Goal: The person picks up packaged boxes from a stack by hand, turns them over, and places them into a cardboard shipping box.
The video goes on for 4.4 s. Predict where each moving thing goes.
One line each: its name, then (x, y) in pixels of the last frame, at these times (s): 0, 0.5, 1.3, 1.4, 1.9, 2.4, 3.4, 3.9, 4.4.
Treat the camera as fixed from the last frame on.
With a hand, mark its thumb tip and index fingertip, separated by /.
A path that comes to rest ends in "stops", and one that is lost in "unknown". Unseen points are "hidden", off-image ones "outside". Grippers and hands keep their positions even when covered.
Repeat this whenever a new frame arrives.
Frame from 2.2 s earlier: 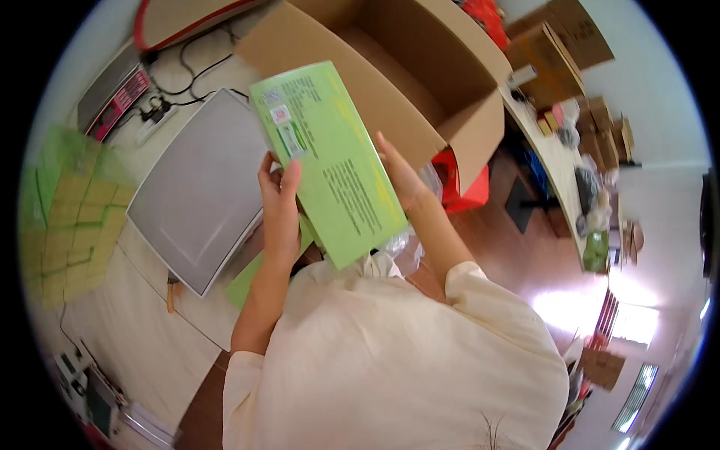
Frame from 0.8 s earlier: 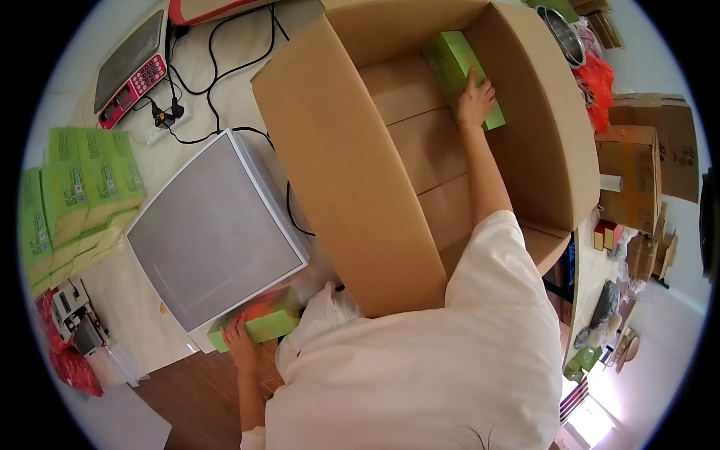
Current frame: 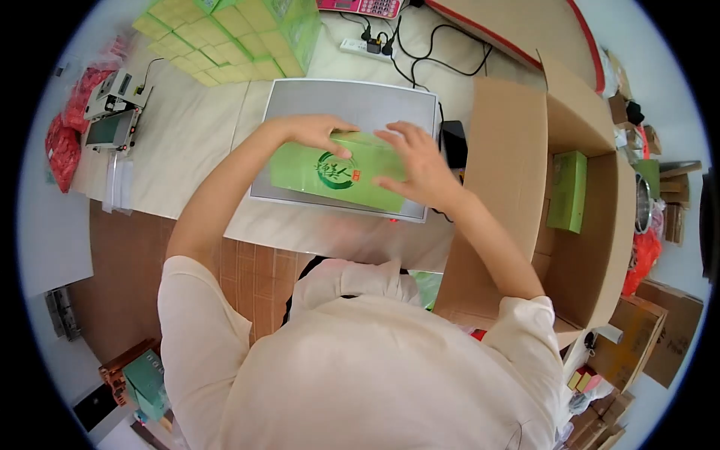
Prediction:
green tea box: (338, 171) (329, 154) (296, 116) (306, 125) (348, 202) (303, 207) (336, 153) (345, 175) (316, 128)
left hand: (347, 158)/(358, 133) (230, 196)/(235, 189) unknown
right hand: (379, 178)/(382, 133) (325, 191)/(312, 129) (294, 129)/(284, 95) (308, 141)/(295, 106) (356, 220)/(345, 171) (348, 167)/(322, 172) (335, 190)/(335, 136) (338, 204)/(331, 156) (322, 160)/(309, 119)

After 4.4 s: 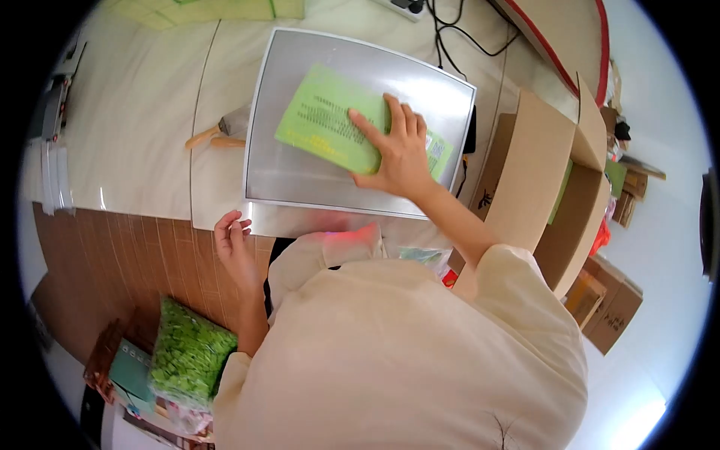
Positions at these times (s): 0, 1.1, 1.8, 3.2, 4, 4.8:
green tea box: (360, 127) (433, 223) (573, 272) (563, 192) stops
left hand: (234, 223)/(237, 213) (425, 261)/(404, 198) (539, 290)/(548, 266) unknown
right hand: (360, 168)/(354, 116) (477, 223)/(449, 214) (580, 294)/(569, 279) (548, 63)/(570, 45) unknown

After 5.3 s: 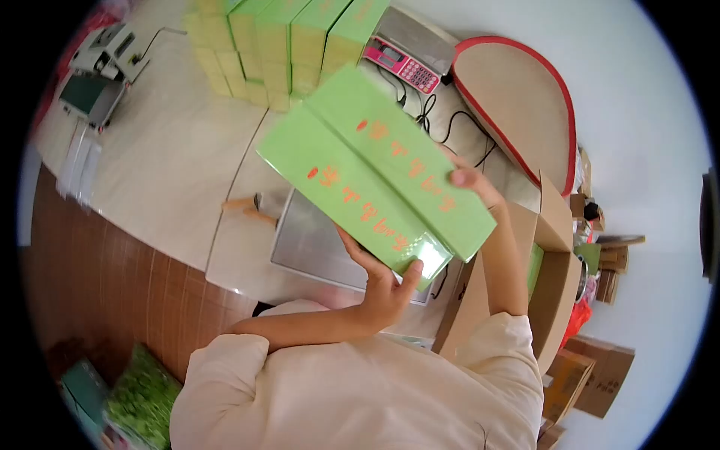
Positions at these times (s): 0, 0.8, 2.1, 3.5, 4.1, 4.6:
green tea box: (351, 202) (393, 267) (390, 266) (370, 245) (376, 260) (365, 259)
green tea box: (402, 161) (402, 229) (402, 229) (384, 206) (392, 226) (380, 220)
left hand: (418, 266)/(341, 225) (324, 244)/(291, 221) (337, 210)/(340, 208) (322, 182)/(312, 166) (326, 200)/(320, 200) (258, 240)/(261, 223)
right hand: (463, 168)/(415, 138) (486, 195)/(468, 187) (467, 246)/(457, 231) (441, 224)/(430, 212) (450, 242)/(443, 236) (443, 201)/(433, 190)

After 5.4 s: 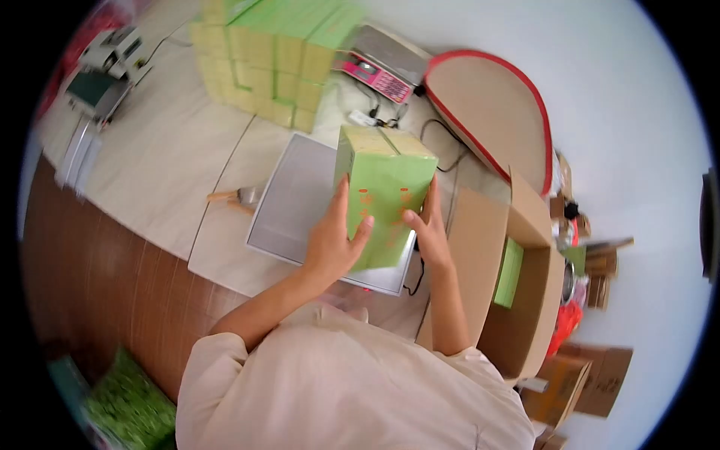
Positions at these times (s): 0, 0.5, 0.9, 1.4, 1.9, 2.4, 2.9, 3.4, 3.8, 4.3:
green tea box: (362, 200) (381, 195) (378, 188) (378, 191) (356, 189) (351, 212) (338, 231) (343, 238) (391, 253) (294, 221)
green tea box: (405, 197) (421, 215) (418, 210) (416, 212) (398, 211) (388, 191) (353, 199) (355, 205) (402, 217) (301, 185)
left hand: (369, 218)/(343, 178) (339, 188)/(344, 171) (380, 150)/(382, 141) (381, 150)/(386, 149) (340, 172)/(347, 176) (349, 226)/(299, 182) (344, 249)/(284, 225) (295, 178)/(290, 185) (339, 197)/(340, 209) (233, 169)/(241, 183)
right hand: (403, 213)/(431, 168) (455, 239)/(451, 216) (444, 191)/(443, 178) (438, 186)/(433, 180) (429, 196)/(406, 191) (393, 171)/(368, 167) (372, 156)/(346, 162) (425, 219)/(405, 209) (474, 220)/(457, 214) (369, 182)/(356, 179)

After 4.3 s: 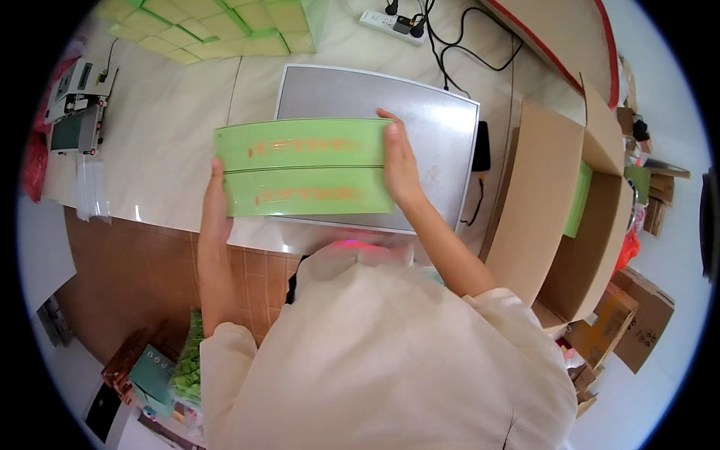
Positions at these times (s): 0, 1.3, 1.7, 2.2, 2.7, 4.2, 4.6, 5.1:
green tea box: (307, 192) (359, 189) (346, 190) (384, 160) (393, 154) (374, 131) (362, 136) (365, 208)
green tea box: (304, 145) (376, 146) (395, 155) (453, 152) (459, 145) (456, 135) (444, 130) (435, 217)
left hand: (214, 158)/(236, 158) (270, 217)/(271, 199) (349, 188)/(301, 145) (359, 216)/(336, 140) (295, 235)/(313, 157) (308, 178)/(327, 141) (329, 138)/(325, 123) (360, 172)/(370, 163)
right hand: (395, 124)/(379, 114) (386, 93)/(377, 97) (386, 157)/(396, 88) (437, 236)/(488, 160) (520, 212)/(501, 159) unknown

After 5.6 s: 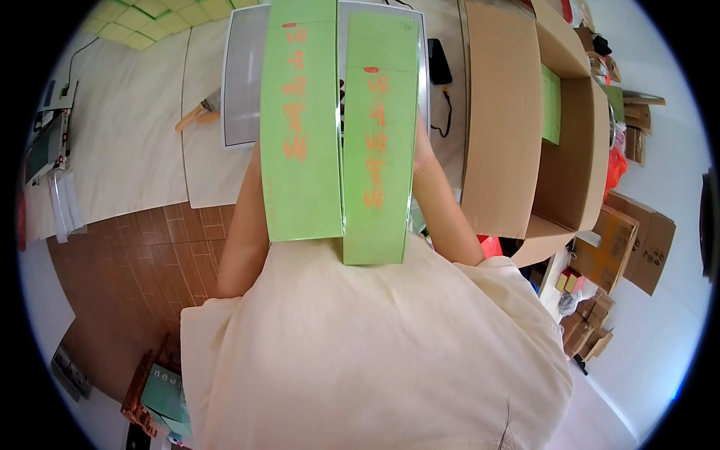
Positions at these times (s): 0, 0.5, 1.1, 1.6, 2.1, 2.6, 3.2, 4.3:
green tea box: (300, 112) (234, 117) (177, 178) (189, 222) (185, 259) (198, 267) (197, 246) (289, 188)
green tea box: (379, 137) (378, 143) (329, 125) (369, 53) (206, 102) (162, 145) (227, 50) (369, 70)
left hand: (298, 103)/(319, 103) (190, 98)/(225, 75) (151, 185)/(168, 156) (157, 247)/(168, 224) (164, 285)/(169, 262) (174, 290)/(181, 269) (170, 264)/(185, 242) (303, 202)/(317, 177)
right hand: (411, 91)/(363, 91) (376, 156)/(369, 101) (312, 125)/(295, 75) (333, 2)/(294, 19) (220, 130)/(223, 65) (191, 151)/(150, 135) (229, 64)/(252, 3) (397, 59)/(385, 54)

